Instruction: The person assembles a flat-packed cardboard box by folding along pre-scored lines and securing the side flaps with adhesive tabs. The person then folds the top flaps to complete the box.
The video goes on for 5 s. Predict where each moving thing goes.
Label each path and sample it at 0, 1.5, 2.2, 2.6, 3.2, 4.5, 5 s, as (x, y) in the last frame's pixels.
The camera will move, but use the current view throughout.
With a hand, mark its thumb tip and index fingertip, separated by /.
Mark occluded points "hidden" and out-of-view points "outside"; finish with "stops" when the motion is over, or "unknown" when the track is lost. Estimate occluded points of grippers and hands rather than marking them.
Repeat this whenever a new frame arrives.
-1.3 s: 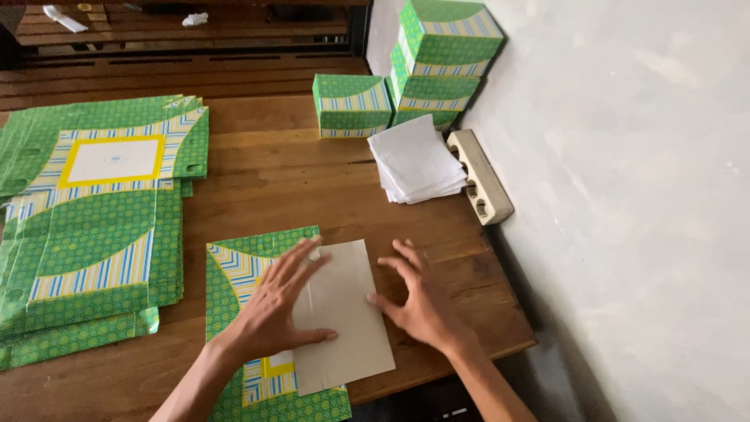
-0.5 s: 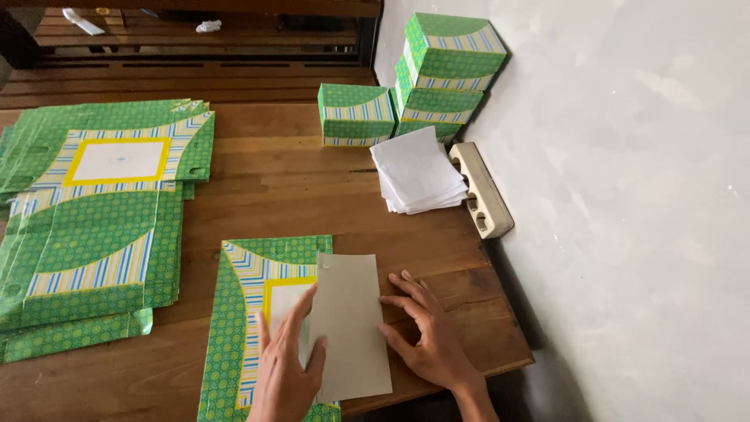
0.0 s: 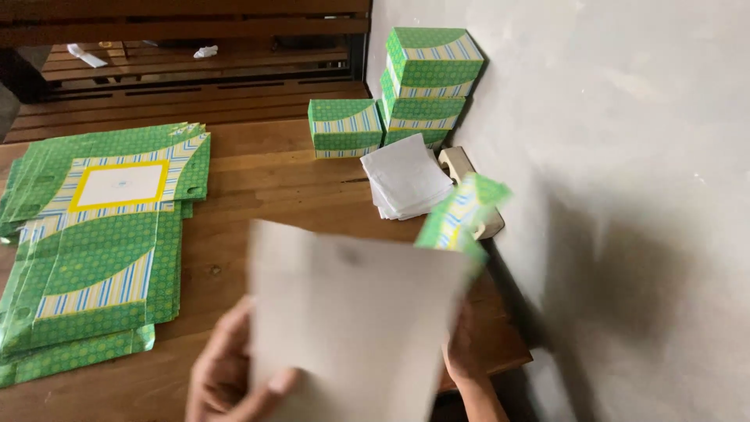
green patterned cardboard box: (363, 316) (310, 290) (300, 291) (294, 292) (295, 290) stops
left hand: (290, 372)/(270, 295) (362, 332)/(368, 285) (364, 338)/(370, 300) (355, 313)/(366, 295) (356, 319)/(374, 304) (349, 320)/(373, 311) (352, 327)/(377, 312)
right hand: (436, 292)/(417, 270) (443, 327)/(425, 316) (388, 315)/(388, 311) (396, 376)/(398, 338) (389, 331)/(386, 338) (393, 329)/(392, 331) (398, 329)/(388, 327)

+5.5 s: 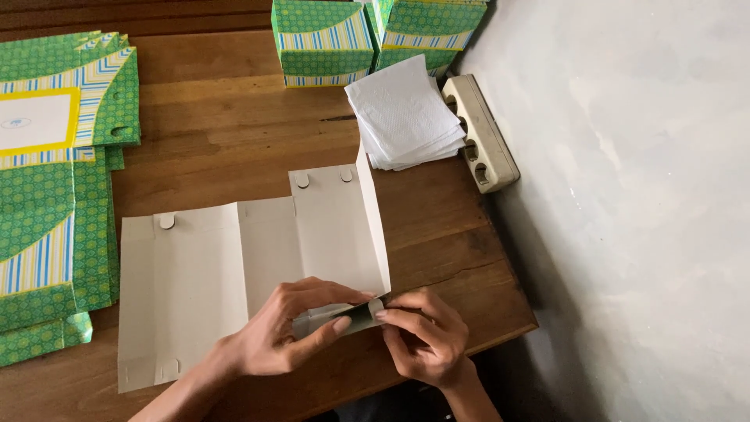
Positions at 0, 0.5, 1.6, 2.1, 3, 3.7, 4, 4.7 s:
green patterned cardboard box: (267, 265) (262, 274) (261, 282) (253, 284) (254, 285) stops
left hand: (345, 323)/(369, 300) (340, 312)/(370, 298) (345, 323)/(374, 307) (339, 323)/(370, 307) (361, 358)/(380, 315) (364, 345)/(367, 311) (353, 354)/(357, 307) (290, 304)/(290, 248)
right hand: (391, 311)/(380, 314) (393, 312)/(384, 313) (394, 317)/(383, 312) (390, 321)/(395, 314) (393, 311)/(385, 298) (387, 317)/(380, 307) (388, 315)/(381, 309) (358, 212)/(371, 174)

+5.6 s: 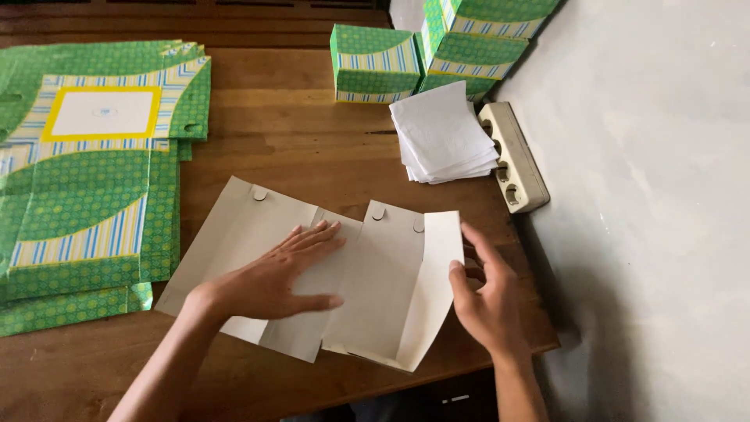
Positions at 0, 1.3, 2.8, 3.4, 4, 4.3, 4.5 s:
green patterned cardboard box: (328, 281) (302, 285) (266, 231) (254, 230) (275, 226) (285, 225) (287, 223)
left hand: (337, 306)/(346, 240) (291, 229)/(295, 208) (244, 173)/(253, 156) (263, 292)/(258, 300) (275, 305)/(274, 313) (287, 316)/(290, 313) (289, 316)/(293, 315)
right hand: (456, 265)/(458, 227) (351, 395)/(383, 308) (329, 343)/(296, 249) (328, 318)/(304, 302) (322, 308)/(314, 311) (335, 308)/(326, 317) (333, 306)/(326, 316)

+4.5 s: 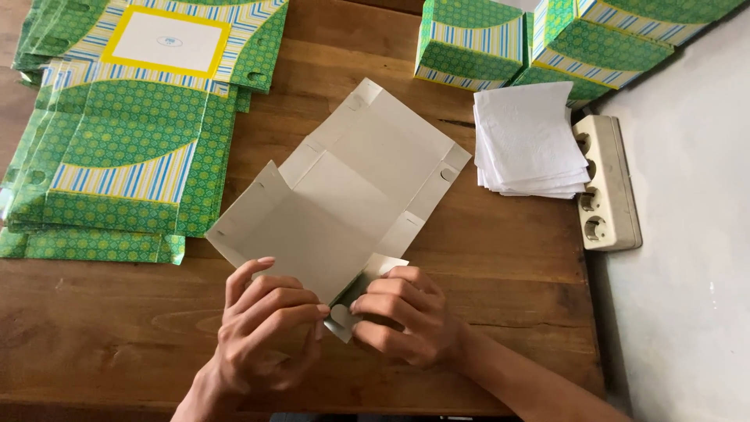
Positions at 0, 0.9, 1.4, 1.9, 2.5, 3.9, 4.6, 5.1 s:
green patterned cardboard box: (337, 211) (342, 209) (343, 209) (344, 210) (348, 207) (328, 217) (355, 228) (381, 221)
left hand: (319, 315)/(324, 317) (322, 313)/(322, 319) (325, 313)/(326, 316) (330, 322)/(332, 323) (346, 340)/(334, 331) (277, 331)/(279, 319) (269, 298)/(277, 297) (338, 275)/(335, 266)
right hand: (372, 320)/(360, 327) (368, 312)/(359, 320) (366, 314)/(358, 318) (364, 309)/(355, 315) (346, 321)/(352, 309) (382, 265)/(373, 265) (378, 296)/(373, 285) (405, 290)/(405, 284)

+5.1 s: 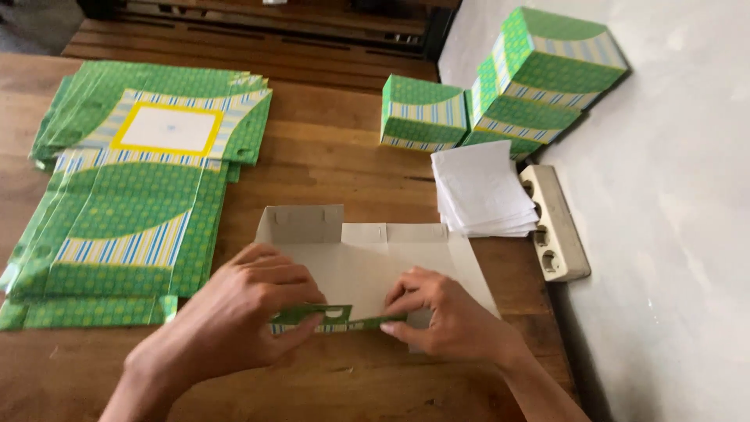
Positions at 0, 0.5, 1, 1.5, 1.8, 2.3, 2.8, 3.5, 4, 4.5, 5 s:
green patterned cardboard box: (357, 270) (377, 294) (396, 273) (397, 270) (394, 265) (380, 255) (379, 251) (390, 257) (386, 267) stops
left hand: (321, 320)/(317, 312) (327, 339)/(318, 331) (340, 306)/(356, 302) (355, 316)/(357, 319) (355, 313)/(364, 322) (352, 303)/(358, 307) (341, 299)/(346, 294) (356, 319)/(363, 314) (353, 322)/(363, 322) (355, 311)/(359, 317) (355, 309)/(358, 318)
right hand: (383, 331)/(383, 326) (377, 354)/(393, 351) (396, 303)/(409, 313) (392, 308)/(408, 312) (368, 307)/(379, 310) (359, 363)/(366, 273) (379, 303)/(382, 298) (383, 296)/(387, 307) (385, 304)/(391, 311) stops

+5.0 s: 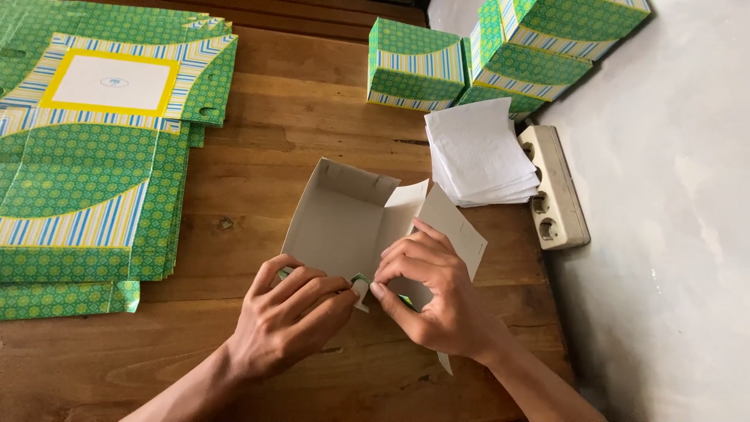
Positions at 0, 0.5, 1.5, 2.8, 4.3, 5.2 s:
green patterned cardboard box: (379, 238) (379, 234) (382, 233) (381, 235) (363, 207) (369, 248)
left hand: (345, 290)/(349, 300) (354, 310)/(346, 287) (340, 301)/(339, 295) (347, 294)/(347, 291) (290, 211)/(328, 214) (349, 265)/(340, 257)
right hand: (373, 286)/(382, 295) (367, 288)/(373, 285) (364, 282)/(365, 282) (360, 299)/(364, 289) (430, 231)/(406, 218) (447, 211)/(416, 202)

